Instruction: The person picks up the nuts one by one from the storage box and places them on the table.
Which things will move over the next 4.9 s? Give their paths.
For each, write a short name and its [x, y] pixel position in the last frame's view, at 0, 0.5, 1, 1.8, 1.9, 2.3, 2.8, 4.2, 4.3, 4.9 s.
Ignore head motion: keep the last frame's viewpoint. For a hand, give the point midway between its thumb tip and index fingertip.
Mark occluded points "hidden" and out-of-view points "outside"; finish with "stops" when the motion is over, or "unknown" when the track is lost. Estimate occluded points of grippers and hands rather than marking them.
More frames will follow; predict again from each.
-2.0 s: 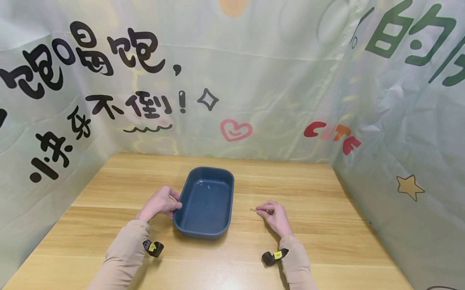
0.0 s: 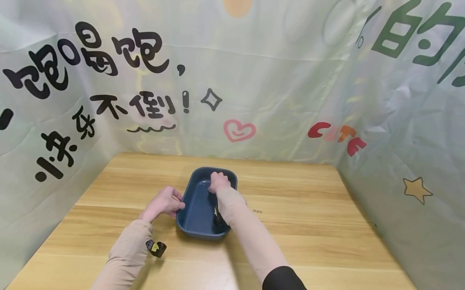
small metal nut: hidden hidden hidden [213, 190] [213, 190] [216, 187] [218, 187] [244, 184] [247, 186] [261, 199]
right hand: [215, 185] [214, 187] [212, 188] [215, 188] [215, 188] [218, 186] [220, 185] [247, 186] [251, 187] [264, 200]

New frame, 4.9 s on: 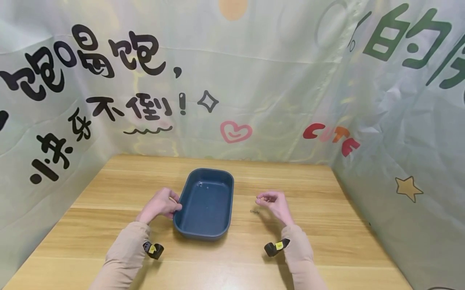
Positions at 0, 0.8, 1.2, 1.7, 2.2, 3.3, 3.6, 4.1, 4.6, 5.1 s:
small metal nut: [257, 199] [258, 211] stops
right hand: [261, 200] [264, 212] [263, 213] [262, 214] [262, 214] [264, 205] [258, 191] [223, 179] [211, 184] [209, 184]

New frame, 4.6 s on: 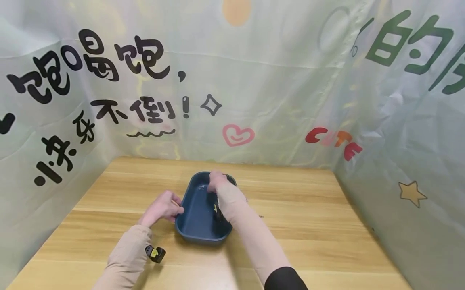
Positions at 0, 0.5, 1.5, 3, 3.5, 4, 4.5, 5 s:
small metal nut: hidden hidden hidden [208, 192] [213, 192] [221, 197] [238, 197] [254, 200]
right hand: [213, 187] [211, 187] [210, 189] [212, 193] [216, 194] [225, 199] [242, 198] [258, 201]

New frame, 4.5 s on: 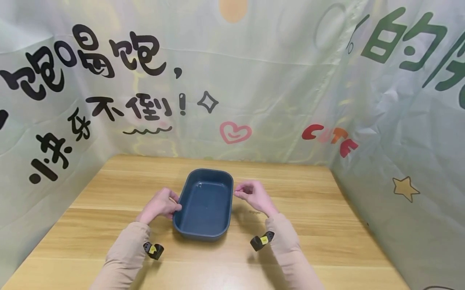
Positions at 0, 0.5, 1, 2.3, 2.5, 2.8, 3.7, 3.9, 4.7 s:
small metal nut: [235, 193] [251, 197] [260, 201] [262, 210] stops
right hand: [239, 195] [255, 198] [265, 203] [267, 210] stops

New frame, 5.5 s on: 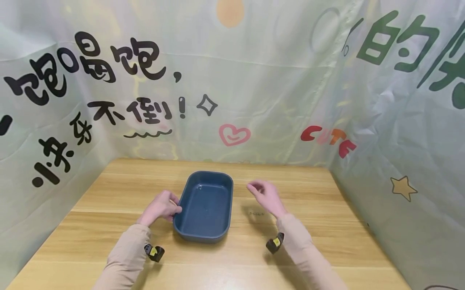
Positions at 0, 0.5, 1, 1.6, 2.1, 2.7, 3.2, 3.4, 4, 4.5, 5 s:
small metal nut: hidden hidden hidden hidden hidden hidden [200, 195] [200, 194] [201, 195] [203, 192] [206, 186]
right hand: [250, 188] [208, 182] [206, 189] [205, 188] [204, 189] [203, 191] [203, 193] [204, 193] [206, 195] [206, 193] [208, 184]

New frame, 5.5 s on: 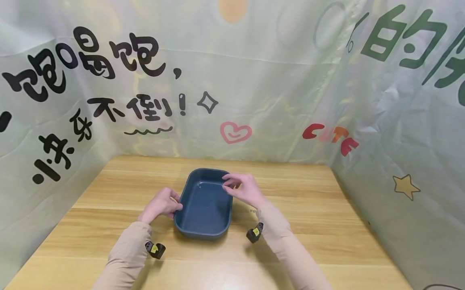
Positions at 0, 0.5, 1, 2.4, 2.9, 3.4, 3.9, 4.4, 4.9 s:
small metal nut: [223, 185] [246, 193] [264, 204] [268, 210] stops
right hand: [226, 185] [250, 192] [270, 204] [273, 212] [273, 212] [272, 214] [269, 216] [270, 212] [272, 210]

